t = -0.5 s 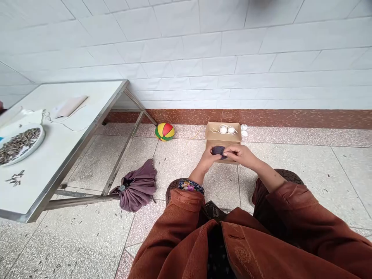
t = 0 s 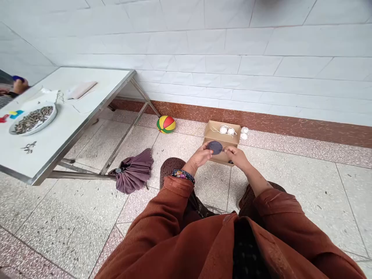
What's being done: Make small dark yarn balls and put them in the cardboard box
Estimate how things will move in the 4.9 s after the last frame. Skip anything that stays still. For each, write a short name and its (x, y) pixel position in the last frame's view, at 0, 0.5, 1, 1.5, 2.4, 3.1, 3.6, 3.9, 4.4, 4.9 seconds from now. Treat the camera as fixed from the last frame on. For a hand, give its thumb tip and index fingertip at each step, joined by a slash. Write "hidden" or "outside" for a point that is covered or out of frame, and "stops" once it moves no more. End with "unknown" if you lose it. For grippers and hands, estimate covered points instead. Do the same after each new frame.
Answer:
large dark purple yarn ball: (214, 147) (224, 161) (212, 163) (214, 163) (216, 142) (225, 146) (214, 129) (222, 137) (218, 128) (224, 141)
left hand: (214, 154)/(216, 144) (228, 164)/(226, 154) (214, 164)/(213, 158) (211, 164)/(214, 153) (214, 140)/(216, 138) (224, 143)/(223, 142) (215, 129)/(212, 127) (224, 136)/(222, 132) (217, 126)/(217, 126) (223, 138)/(225, 133)
right hand: (224, 150)/(223, 153) (226, 157)/(224, 158) (221, 173)/(218, 174) (216, 150)/(216, 153) (222, 140)/(220, 143) (227, 136)/(227, 140) (220, 142)/(221, 147) (224, 129)/(224, 133) (222, 140)/(222, 144) (227, 130)/(227, 134)

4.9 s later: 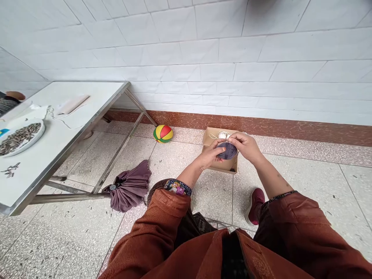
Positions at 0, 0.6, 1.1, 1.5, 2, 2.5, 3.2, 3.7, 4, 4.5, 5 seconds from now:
large dark purple yarn ball: (227, 150) (233, 149) (225, 139) (223, 146) (222, 140) (230, 153) (223, 148) (226, 143) (219, 144) (230, 154) (219, 142)
left hand: (225, 148)/(227, 142) (231, 154)/(233, 143) (224, 143)/(223, 135) (226, 150)/(223, 143) (221, 140)/(221, 136) (232, 156)/(230, 148) (228, 151)/(224, 145) (224, 145)/(224, 138) (223, 146)/(219, 141) (227, 157)/(230, 149) (219, 144)/(219, 139)
right hand: (229, 139)/(229, 143) (234, 137)/(235, 141) (231, 145)/(231, 148) (231, 145)/(230, 148) (229, 147)/(229, 151) (235, 140)/(234, 144) (228, 148)/(227, 151) (231, 147)/(229, 151) (226, 152)/(225, 155) (231, 142)/(231, 146) (226, 149)/(224, 152)

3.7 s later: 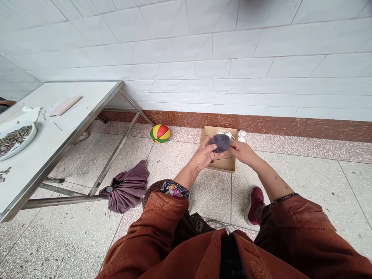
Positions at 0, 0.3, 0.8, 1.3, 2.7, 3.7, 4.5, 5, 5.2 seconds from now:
large dark purple yarn ball: (220, 143) (215, 144) (225, 154) (214, 143) (216, 150) (218, 154) (222, 158) (212, 144) (210, 144)
left hand: (218, 146)/(218, 138) (218, 146)/(215, 141) (222, 158)/(225, 149) (213, 144)/(214, 139) (209, 150)/(215, 142) (213, 153)/(220, 143) (219, 154)/(224, 145) (207, 142)/(212, 139) (210, 144)/(211, 139)
right hand: (226, 147)/(225, 151) (221, 153)/(220, 156) (226, 142)/(227, 146) (221, 149)/(220, 152) (221, 144)/(220, 144) (222, 144)/(223, 148) (222, 144)/(222, 148) (221, 148)/(220, 151) (217, 154)/(217, 156)

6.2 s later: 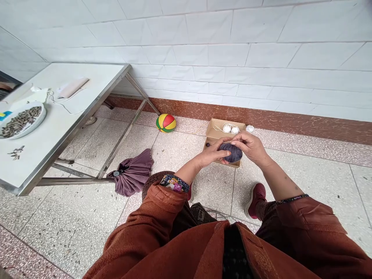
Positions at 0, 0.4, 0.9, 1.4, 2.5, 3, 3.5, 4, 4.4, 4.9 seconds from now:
large dark purple yarn ball: (230, 152) (225, 141) (225, 148) (221, 139) (223, 149) (220, 141) (226, 153) (215, 144) (227, 152) (220, 147)
left hand: (230, 153)/(233, 141) (223, 144)/(228, 134) (229, 150)/(227, 140) (221, 140)/(222, 135) (225, 150)/(225, 139) (219, 141)/(221, 136) (223, 155)/(228, 140) (218, 147)/(219, 138) (223, 154)/(230, 139) (222, 153)/(223, 139)
right hand: (231, 140)/(232, 144) (232, 139)/(233, 143) (232, 143)/(232, 146) (228, 146)/(229, 151) (230, 143)/(230, 147) (226, 150)/(226, 154) (227, 143)/(228, 147) (224, 149)/(224, 151) (229, 142)/(229, 146) (228, 147)/(228, 149)

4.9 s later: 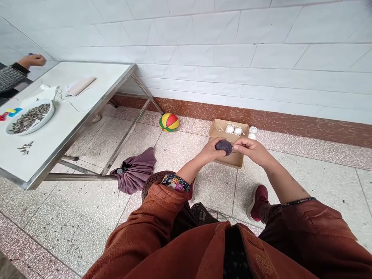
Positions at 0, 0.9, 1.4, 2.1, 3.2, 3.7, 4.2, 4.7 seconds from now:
large dark purple yarn ball: (224, 147) (226, 150) (229, 143) (235, 154) (231, 142) (227, 153) (222, 140) (235, 154)
left hand: (226, 153)/(227, 140) (227, 158)/(228, 141) (228, 151)/(230, 136) (231, 161)/(238, 141) (226, 145)/(233, 135) (230, 156)/(232, 144) (223, 144)/(224, 135) (231, 159)/(237, 139)

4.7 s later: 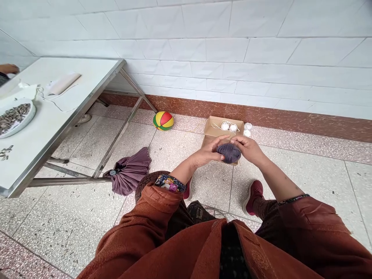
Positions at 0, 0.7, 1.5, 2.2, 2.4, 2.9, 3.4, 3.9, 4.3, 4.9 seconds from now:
large dark purple yarn ball: (229, 153) (228, 152) (218, 143) (223, 140) (217, 139) (230, 151) (221, 143) (234, 157) (227, 147) (230, 156)
left hand: (225, 158)/(231, 137) (223, 153)/(229, 137) (221, 141)/(219, 140) (219, 142)/(224, 135) (218, 141)/(217, 134) (224, 152)/(231, 138) (222, 144)/(220, 137) (228, 160)/(236, 141) (223, 152)/(230, 136) (230, 160)/(235, 140)
right hand: (231, 142)/(230, 146) (232, 140)/(232, 144) (225, 153)/(226, 157) (229, 143)/(228, 147) (224, 151)/(223, 155) (232, 141)/(233, 147) (230, 149)/(231, 153) (233, 143)/(234, 146) stops

